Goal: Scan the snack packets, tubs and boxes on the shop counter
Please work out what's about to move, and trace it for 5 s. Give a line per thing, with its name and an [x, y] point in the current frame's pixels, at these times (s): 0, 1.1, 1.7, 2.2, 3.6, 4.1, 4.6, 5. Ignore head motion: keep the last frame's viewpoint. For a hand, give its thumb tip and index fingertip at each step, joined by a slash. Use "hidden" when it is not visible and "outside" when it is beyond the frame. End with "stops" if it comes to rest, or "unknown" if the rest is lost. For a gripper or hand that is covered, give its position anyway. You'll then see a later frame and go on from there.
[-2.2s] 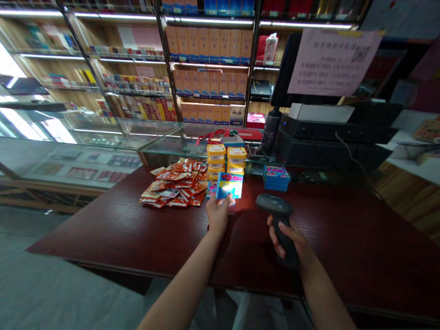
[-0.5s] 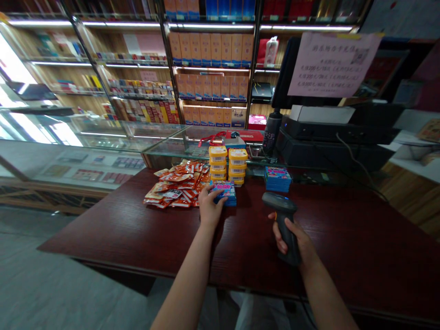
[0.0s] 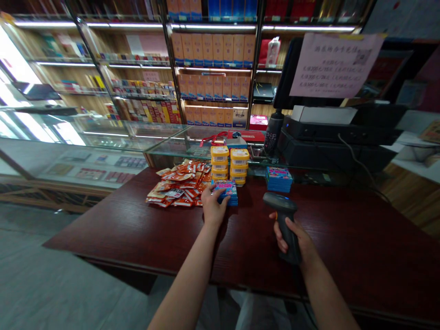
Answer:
handheld barcode scanner: [285, 217] [299, 213] [299, 215] [284, 217] stops
blue and pink snack box: [279, 172] [280, 171] [262, 177] [240, 188] [229, 172] [225, 186] stops
left hand: [228, 196]/[226, 190] [277, 181]/[282, 177] [258, 180]/[261, 180] [242, 198]/[237, 197] [219, 183]/[221, 178] [226, 197]/[227, 190] [225, 192]/[224, 186] [219, 203]/[215, 179]
right hand: [284, 218]/[273, 216] [297, 206]/[288, 207] [296, 208]/[287, 209] [286, 214]/[273, 213] [288, 215]/[278, 217] stops

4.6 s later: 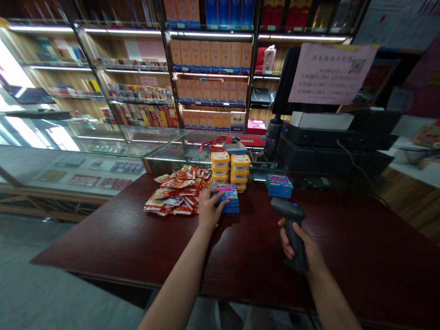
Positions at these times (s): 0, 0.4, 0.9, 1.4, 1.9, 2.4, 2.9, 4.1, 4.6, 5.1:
handheld barcode scanner: [291, 225] [292, 226] [292, 226] [292, 226] [297, 222] [307, 220] [307, 220] [302, 259] [308, 239] [312, 238]
blue and pink snack box: [280, 181] [280, 181] [280, 181] [280, 181] [280, 181] [277, 179] [262, 181] [240, 204] [241, 194] [224, 188]
left hand: [227, 200]/[226, 194] [221, 211]/[216, 187] [214, 209]/[211, 186] [229, 208]/[229, 191] [263, 205]/[270, 192] [279, 189]/[279, 188] [266, 188]/[266, 188] [246, 215]/[239, 208] [243, 203]/[237, 200] [221, 193]/[223, 190]
right hand: [292, 224]/[282, 225] [292, 223]/[283, 224] [292, 223]/[282, 224] [291, 222]/[282, 223] [297, 217]/[286, 218] [305, 213]/[295, 215] [305, 214]/[295, 216] [290, 258]/[290, 259] [306, 235]/[294, 233] [307, 236]/[299, 234]

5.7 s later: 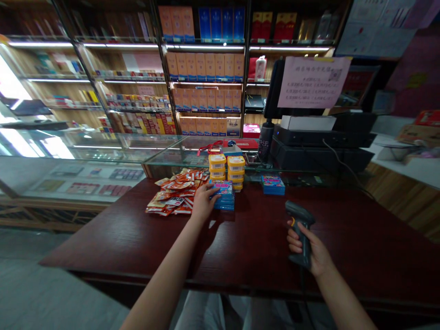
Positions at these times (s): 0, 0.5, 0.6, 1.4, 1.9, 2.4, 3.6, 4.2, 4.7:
blue and pink snack box: [273, 182] [273, 182] [273, 182] [273, 180] [244, 196] [241, 199] [225, 174] [221, 187] [222, 185]
left hand: [220, 194]/[220, 189] [256, 199]/[260, 194] [264, 198]/[269, 193] [268, 188]/[269, 190] [252, 203]/[245, 200] [247, 206]/[241, 204] [220, 182]/[222, 179] [222, 193]/[220, 189] [229, 194]/[229, 187]

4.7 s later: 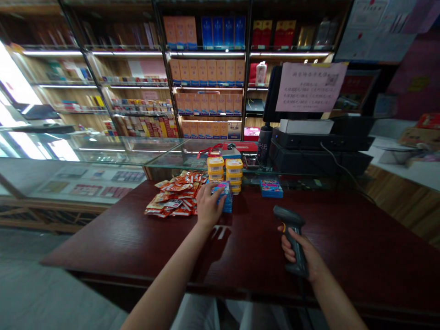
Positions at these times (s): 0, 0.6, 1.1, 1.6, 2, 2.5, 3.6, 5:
blue and pink snack box: [271, 185] [271, 185] [269, 186] [254, 196] [241, 201] [240, 201] [218, 189] [215, 183]
left hand: [226, 196]/[226, 190] [268, 202]/[273, 190] [268, 194]/[269, 196] [253, 204]/[251, 204] [248, 210]/[241, 207] [245, 210]/[240, 206] [216, 198]/[217, 190] [266, 204]/[271, 194]

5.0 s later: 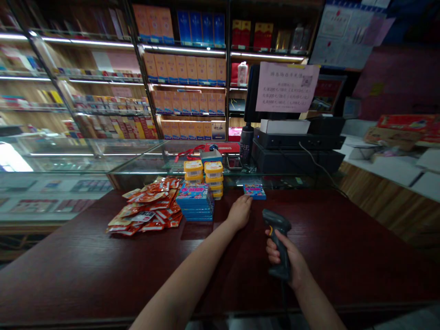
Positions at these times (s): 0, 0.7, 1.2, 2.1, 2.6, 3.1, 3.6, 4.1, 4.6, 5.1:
handheld barcode scanner: [278, 236] [277, 234] [275, 238] [274, 243] [275, 243] [273, 243] [272, 242] [272, 242] [274, 240] [277, 236]
blue and pink snack box: [254, 190] [249, 191] [232, 201] [224, 210] [225, 209] [224, 200] [192, 192] stops
left hand: [249, 210]/[254, 199] [250, 201]/[251, 203] [234, 211]/[231, 208] [229, 219]/[224, 215] [230, 219]/[226, 215] [224, 210]/[219, 208] [188, 200]/[193, 196] [193, 199]/[194, 194] [229, 213]/[235, 207] [256, 207]/[258, 197]
right hand: [274, 231]/[268, 234] [273, 230]/[267, 233] [269, 236]/[262, 236] [269, 239]/[262, 240] [269, 239]/[262, 239] [267, 240]/[261, 240] [266, 240]/[260, 241] [266, 240]/[260, 240] [269, 236]/[263, 237] [272, 231]/[265, 233]

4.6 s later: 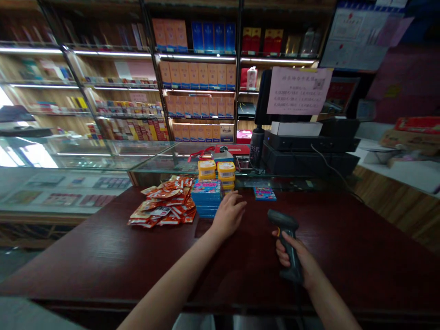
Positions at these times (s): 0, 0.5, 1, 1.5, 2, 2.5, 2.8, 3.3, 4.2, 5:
blue and pink snack box: [265, 193] [265, 193] [253, 202] [249, 202] [243, 202] [242, 203] [244, 203] [212, 176] [209, 186] [206, 186]
left hand: [242, 210]/[248, 204] [267, 207]/[269, 197] [261, 211]/[250, 204] unknown

